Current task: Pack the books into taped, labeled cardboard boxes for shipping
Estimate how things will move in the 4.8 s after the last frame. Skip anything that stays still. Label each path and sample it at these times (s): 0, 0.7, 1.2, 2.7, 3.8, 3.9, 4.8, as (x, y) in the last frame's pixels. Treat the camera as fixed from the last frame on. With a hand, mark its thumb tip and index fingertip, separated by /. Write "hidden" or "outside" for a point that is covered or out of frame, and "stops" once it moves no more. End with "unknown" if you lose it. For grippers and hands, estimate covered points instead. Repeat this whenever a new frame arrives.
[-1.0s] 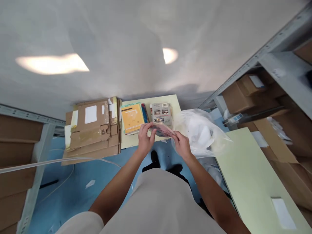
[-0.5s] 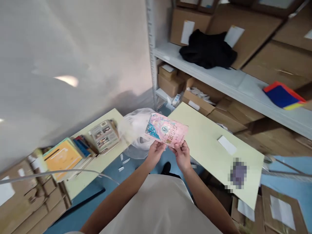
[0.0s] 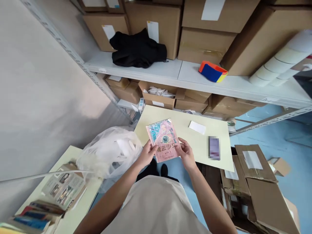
pink illustrated book: (163, 140) (170, 125) (171, 123) (182, 124) (175, 122) (174, 123) (170, 122)
left hand: (160, 145)/(159, 139) (161, 134)/(162, 136) (159, 126)/(162, 127) (169, 131)/(169, 132) (166, 123)/(168, 124) (165, 122)/(166, 124) (160, 125)/(161, 121)
right hand: (178, 146)/(179, 139) (179, 124)/(179, 124) (189, 114)/(187, 113) (195, 112)/(195, 111) (185, 112)/(185, 110) (188, 115)/(188, 111) (179, 125)/(179, 123)

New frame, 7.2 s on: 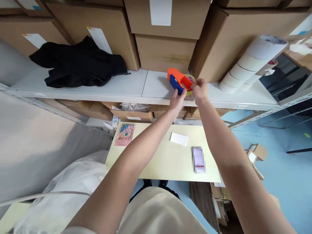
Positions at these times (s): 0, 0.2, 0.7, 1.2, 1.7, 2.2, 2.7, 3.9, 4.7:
orange and blue tape dispenser: (181, 82) (185, 86) (176, 153) (176, 156) stops
white foam wrapping sheet: hidden hidden hidden hidden hidden hidden (89, 195) (96, 204) outside
left hand: (185, 88)/(181, 87) (189, 100)/(179, 95) (175, 162)/(171, 157) (175, 165)/(172, 159) (165, 177)/(165, 169) (96, 212)/(98, 204) (92, 202)/(94, 195) (92, 196)/(93, 194) outside/(11, 227)

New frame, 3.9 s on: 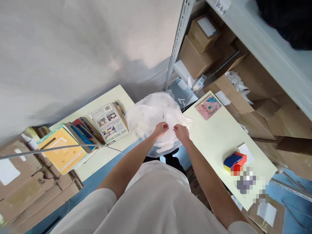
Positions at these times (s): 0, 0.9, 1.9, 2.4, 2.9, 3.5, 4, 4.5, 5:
white foam wrapping sheet: (167, 135) (162, 145) (165, 135) (270, 172) (281, 166) (229, 148) (217, 142) (211, 137) (212, 133)
left hand: (167, 129)/(168, 128) (168, 130)/(168, 117) (166, 128)/(154, 98) unknown
right hand: (175, 130)/(174, 129) (173, 117)/(175, 111) unknown

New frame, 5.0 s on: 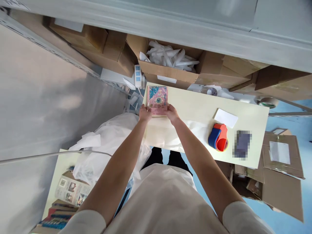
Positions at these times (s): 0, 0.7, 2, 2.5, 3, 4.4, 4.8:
pink illustrated book: (157, 101) (195, 137) (194, 138) (208, 138) (191, 133) (196, 137) (182, 132)
white foam wrapping sheet: (171, 134) (171, 134) (171, 135) (186, 135) (188, 132) (195, 136) (182, 132)
left hand: (151, 106)/(151, 105) (180, 143)/(182, 140) (183, 147)/(187, 139) (198, 146)/(200, 138) unknown
right hand: (161, 109)/(162, 104) (201, 147)/(200, 142) (199, 146)/(202, 141) (210, 148)/(211, 147) (187, 145)/(187, 136) (197, 143)/(199, 136) (176, 140)/(179, 131)

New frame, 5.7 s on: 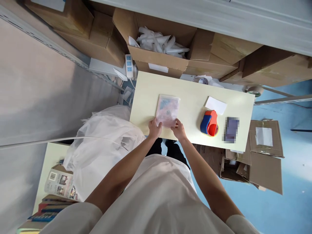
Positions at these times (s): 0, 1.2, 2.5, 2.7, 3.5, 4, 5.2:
pink illustrated book: (167, 110) (153, 85) stops
white foam wrapping sheet: (167, 110) (153, 85) stops
left hand: (161, 122)/(157, 118) (161, 115)/(157, 108) outside outside outside outside (128, 225)/(124, 201)
right hand: (172, 127)/(174, 119) (174, 126)/(176, 117) outside/(112, 228) outside outside outside (213, 207)/(207, 189)

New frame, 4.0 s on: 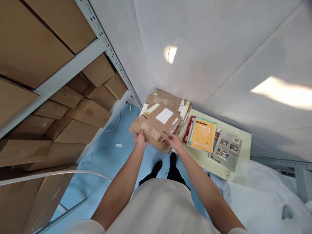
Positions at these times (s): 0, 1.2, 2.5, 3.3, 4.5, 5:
small cardboard box with white labels: (158, 122) outside outside outside outside outside
left hand: (143, 128)/(142, 127) outside outside outside outside outside
right hand: (165, 138)/(165, 140) outside outside outside outside outside

